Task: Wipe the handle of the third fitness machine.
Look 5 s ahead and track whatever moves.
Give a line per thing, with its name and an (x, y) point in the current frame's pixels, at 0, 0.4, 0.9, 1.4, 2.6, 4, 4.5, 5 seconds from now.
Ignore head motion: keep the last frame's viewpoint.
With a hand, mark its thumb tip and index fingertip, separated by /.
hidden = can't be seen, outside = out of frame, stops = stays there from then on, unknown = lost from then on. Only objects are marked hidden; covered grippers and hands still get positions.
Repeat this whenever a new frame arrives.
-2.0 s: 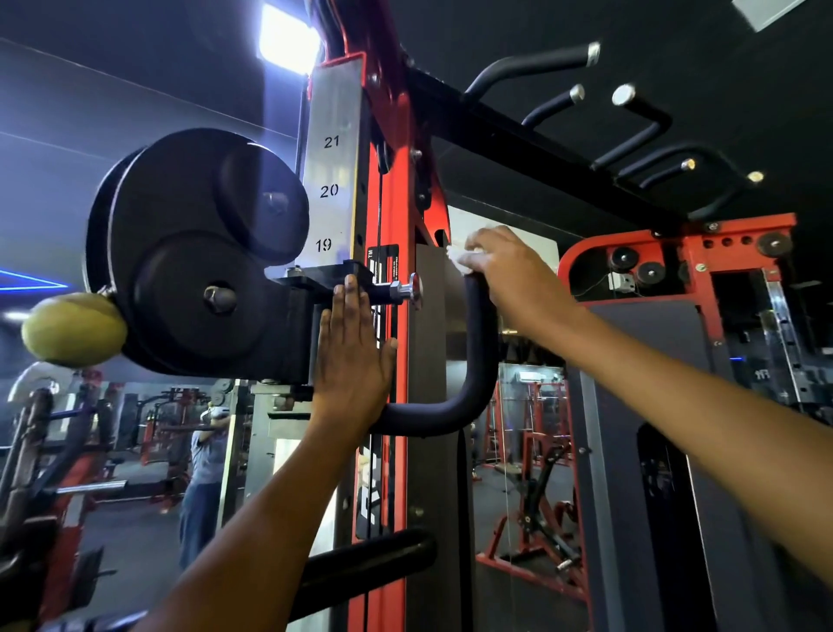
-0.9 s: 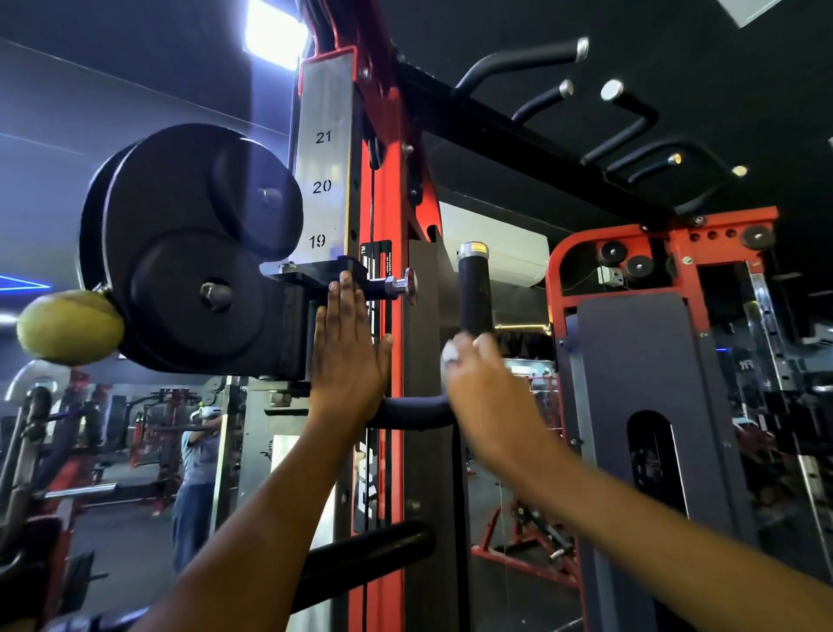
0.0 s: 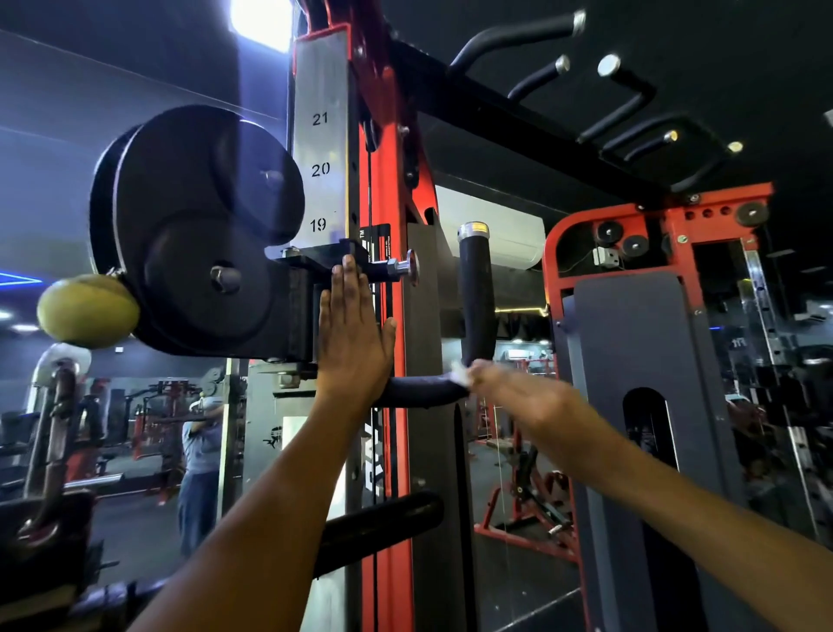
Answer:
crumpled white wipe: (459, 375) (489, 278) (497, 275) (484, 330) (417, 369) (428, 418) (479, 377) (460, 372)
left hand: (387, 311)/(350, 263) (387, 311)/(351, 266) (386, 311)/(351, 264) (400, 329)/(366, 275) (307, 335)/(264, 276) (302, 342)/(266, 283) stops
right hand: (504, 397)/(476, 370) (499, 303)/(497, 282) (496, 310)/(482, 291) (492, 348)/(486, 319) (434, 391)/(422, 371) (423, 413)/(431, 390) (489, 369)/(491, 359) (391, 388)/(391, 379)

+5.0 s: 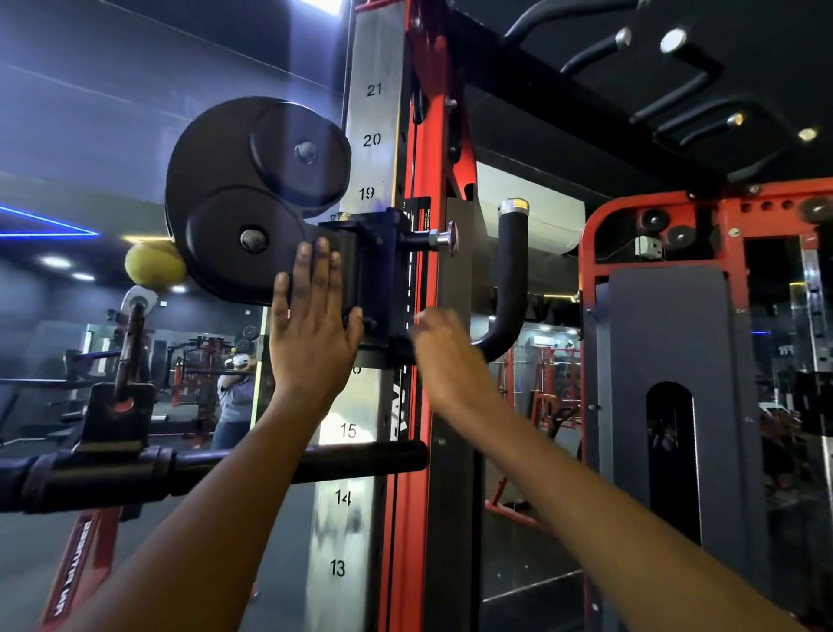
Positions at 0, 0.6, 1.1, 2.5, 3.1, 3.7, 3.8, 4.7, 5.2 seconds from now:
crumpled white wipe: (490, 338) (471, 332) (405, 338) (454, 247) (500, 203) (493, 268) (502, 310) (412, 336) (500, 265)
right hand: (425, 348)/(424, 340) (478, 338)/(472, 346) (444, 370)/(418, 352) (488, 281)/(474, 261) (509, 227)/(504, 224) (510, 321)/(500, 307) (494, 378)/(482, 359) (452, 382)/(425, 352) (520, 300)/(513, 274)

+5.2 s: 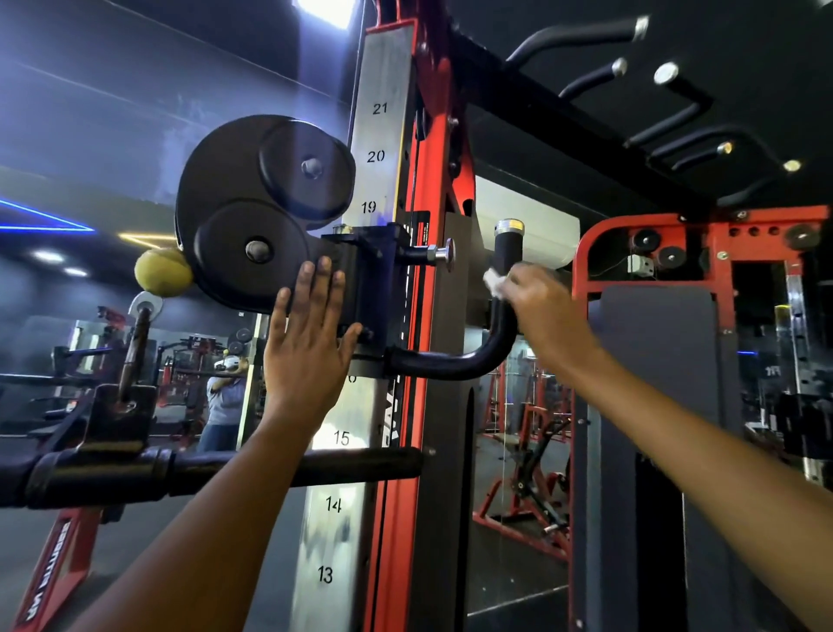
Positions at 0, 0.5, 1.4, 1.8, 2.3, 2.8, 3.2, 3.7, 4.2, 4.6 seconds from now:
crumpled white wipe: (495, 281) (503, 232) (512, 261) (513, 353) (422, 376) (472, 334) (419, 371) (502, 298) (451, 366) (612, 472)
left hand: (354, 319)/(327, 264) (355, 320)/(327, 265) (354, 321)/(328, 267) (354, 318)/(327, 265) (352, 321)/(327, 266) (353, 320)/(328, 265) (352, 319)/(327, 264) (354, 322)/(329, 266) (354, 323)/(328, 268) (493, 456)/(464, 424)
right hand: (513, 316)/(507, 290) (504, 249)/(503, 251) (516, 282)/(509, 267) (515, 366)/(522, 343) (430, 373)/(431, 363) (439, 363)/(442, 349) (445, 391)/(424, 384) (509, 323)/(502, 306) (476, 373)/(457, 368) (649, 482)/(634, 459)

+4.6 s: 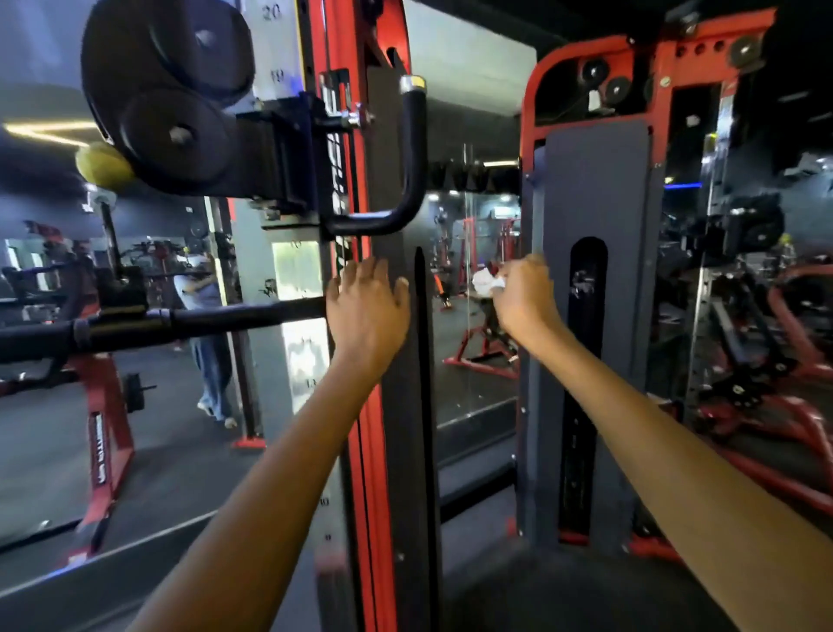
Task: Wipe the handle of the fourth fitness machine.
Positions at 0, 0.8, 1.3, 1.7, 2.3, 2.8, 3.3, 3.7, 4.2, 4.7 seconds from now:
crumpled white wipe: (487, 280) outside outside (799, 377) (743, 295) (744, 226) (730, 242) (727, 227) (728, 237) (725, 241)
left hand: (398, 278)/(380, 262) (791, 613)/(744, 557) (788, 459)/(760, 438) (762, 371)/(742, 360) (708, 295)/(699, 289) (701, 246)/(696, 239) (711, 226)/(703, 214) (710, 231)/(703, 219) stops
right hand: (507, 282)/(503, 269) outside outside (811, 373)/(808, 375) (751, 293)/(749, 294) (751, 228)/(749, 223) (736, 243)/(733, 241) (728, 236)/(727, 232) (726, 249)/(724, 240) (728, 257)/(724, 249)

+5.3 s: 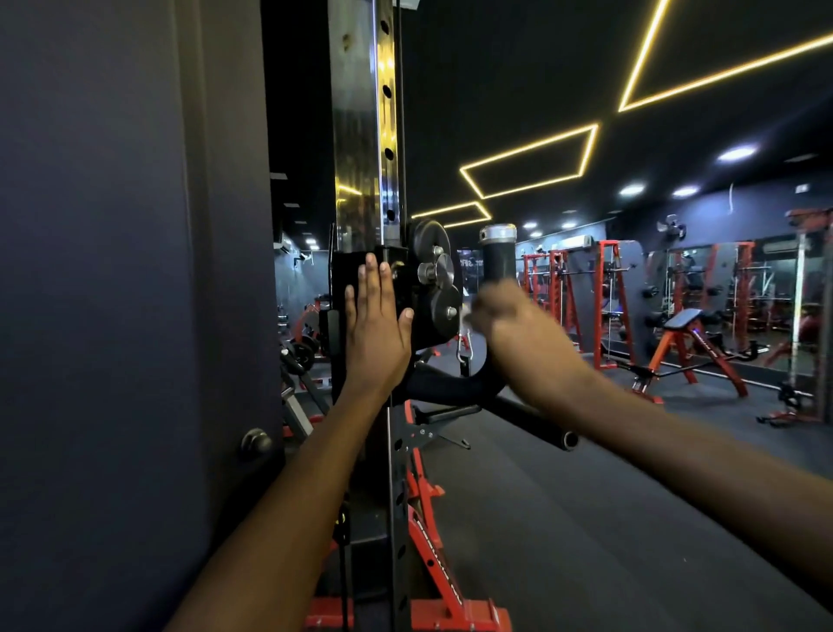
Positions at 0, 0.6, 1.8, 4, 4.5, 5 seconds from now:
crumpled white wipe: (469, 317) (499, 235) (481, 321) (465, 338) (449, 372) (424, 366)
left hand: (402, 305)/(375, 261) (403, 306)/(376, 262) (404, 308)/(376, 264) (401, 318)/(376, 275) (399, 331)/(370, 288) (395, 342)/(375, 299)
right hand: (493, 324)/(481, 307) (520, 263)/(508, 249) (514, 330)/(489, 327) (469, 333)/(463, 331) (463, 399)/(447, 379) (440, 373)/(424, 370)

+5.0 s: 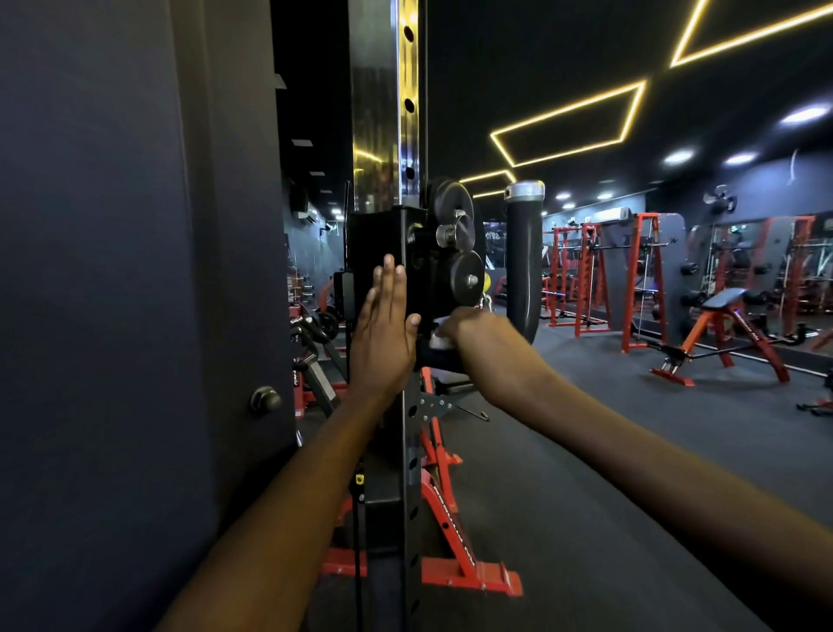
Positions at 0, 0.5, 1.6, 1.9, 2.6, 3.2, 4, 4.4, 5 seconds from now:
crumpled white wipe: (440, 334) hidden (431, 343) (472, 345) (555, 350) (449, 335) (509, 362) (474, 378) (529, 269)
left hand: (411, 309)/(391, 263) (413, 314)/(388, 267) (415, 280)/(390, 238) (417, 287)/(390, 241) (420, 296)/(397, 243) (417, 299)/(389, 250) (411, 301)/(385, 253) stops
right hand: (456, 342)/(440, 338) (459, 368)/(444, 364) (458, 345)/(437, 333) (469, 336)/(452, 328) (550, 360)/(536, 344) (466, 349)/(449, 349) (511, 348)/(493, 338) (490, 371)/(471, 360) (551, 290)/(531, 287)

